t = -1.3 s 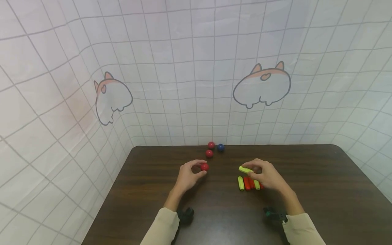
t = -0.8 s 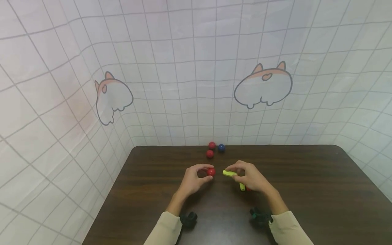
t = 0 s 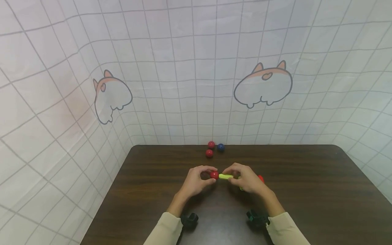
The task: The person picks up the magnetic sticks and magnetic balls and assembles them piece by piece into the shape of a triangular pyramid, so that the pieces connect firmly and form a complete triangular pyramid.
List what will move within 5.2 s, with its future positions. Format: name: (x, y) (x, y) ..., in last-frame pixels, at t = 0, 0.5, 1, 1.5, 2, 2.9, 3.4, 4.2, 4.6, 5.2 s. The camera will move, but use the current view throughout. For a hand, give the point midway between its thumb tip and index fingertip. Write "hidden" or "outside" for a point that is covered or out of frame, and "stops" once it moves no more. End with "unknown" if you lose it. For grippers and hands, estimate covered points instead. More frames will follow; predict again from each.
yellow magnetic stick: (226, 176) (224, 175) (221, 179) (213, 179) (210, 179) (207, 178) (204, 178) stops
red magnetic ball: (214, 175) (213, 176) (211, 180) (203, 181) (199, 180) (197, 180) (195, 181) stops
red magnetic ball: (209, 153) (209, 153) (209, 153) (209, 153) (209, 153) (209, 153) (209, 154) (214, 159) (217, 161) (219, 165)
left hand: (215, 173) (214, 174) (214, 179) (207, 180) (203, 180) (201, 180) (199, 179) stops
right hand: (224, 175) (226, 173) (223, 175) (227, 170) (226, 168) (209, 151) (207, 151) (211, 159) (214, 160) (215, 164)

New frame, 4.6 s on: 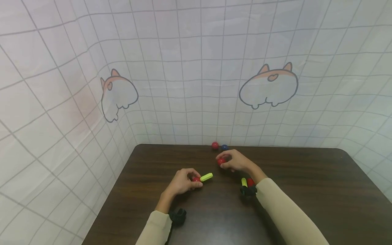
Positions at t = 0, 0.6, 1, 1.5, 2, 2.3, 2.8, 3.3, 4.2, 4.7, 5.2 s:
red magnetic ball: (196, 180) (196, 180) (197, 180) (197, 180) (197, 180) (197, 180) (197, 180) (198, 183) (199, 189) stops
red magnetic ball: (221, 161) (223, 166) (219, 169) (217, 172) (217, 172) (217, 173) (217, 173) (215, 172) (211, 172) stops
left hand: (201, 179) (201, 179) (201, 179) (201, 179) (201, 179) (201, 179) (202, 179) (201, 177) (203, 173) stops
right hand: (218, 161) (219, 165) (215, 168) (213, 171) (213, 171) (214, 171) (215, 171) (214, 170) (242, 156) (261, 168) (259, 177)

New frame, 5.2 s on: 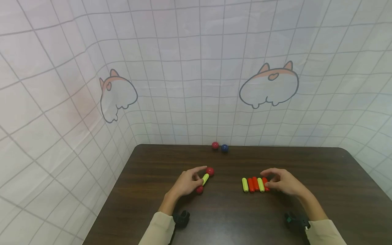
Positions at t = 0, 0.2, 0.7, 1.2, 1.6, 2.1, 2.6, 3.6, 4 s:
red magnetic stick: (266, 184) (268, 183) (272, 182) (275, 183) (276, 183) (276, 182) (274, 177) (235, 170) (222, 172)
right hand: (260, 177) (262, 176) (266, 176) (270, 176) (271, 180) (272, 180) (270, 175) (232, 169) (220, 170)

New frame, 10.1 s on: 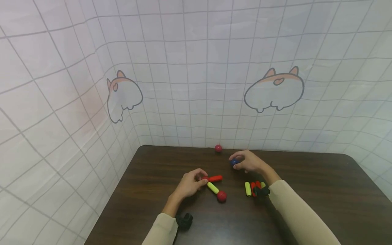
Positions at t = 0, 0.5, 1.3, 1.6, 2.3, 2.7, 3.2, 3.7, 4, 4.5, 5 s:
blue magnetic ball: (234, 163) (230, 168) (226, 174) stops
yellow magnetic stick: (263, 185) (263, 185) (263, 185) (263, 185) (263, 185) (263, 185) (263, 185) (268, 188) (272, 185) (270, 184) (268, 181)
right hand: (230, 162) (226, 167) (222, 172) (222, 172) (225, 170) (236, 163) (259, 172) (260, 179) (263, 178) (262, 180) (262, 177)

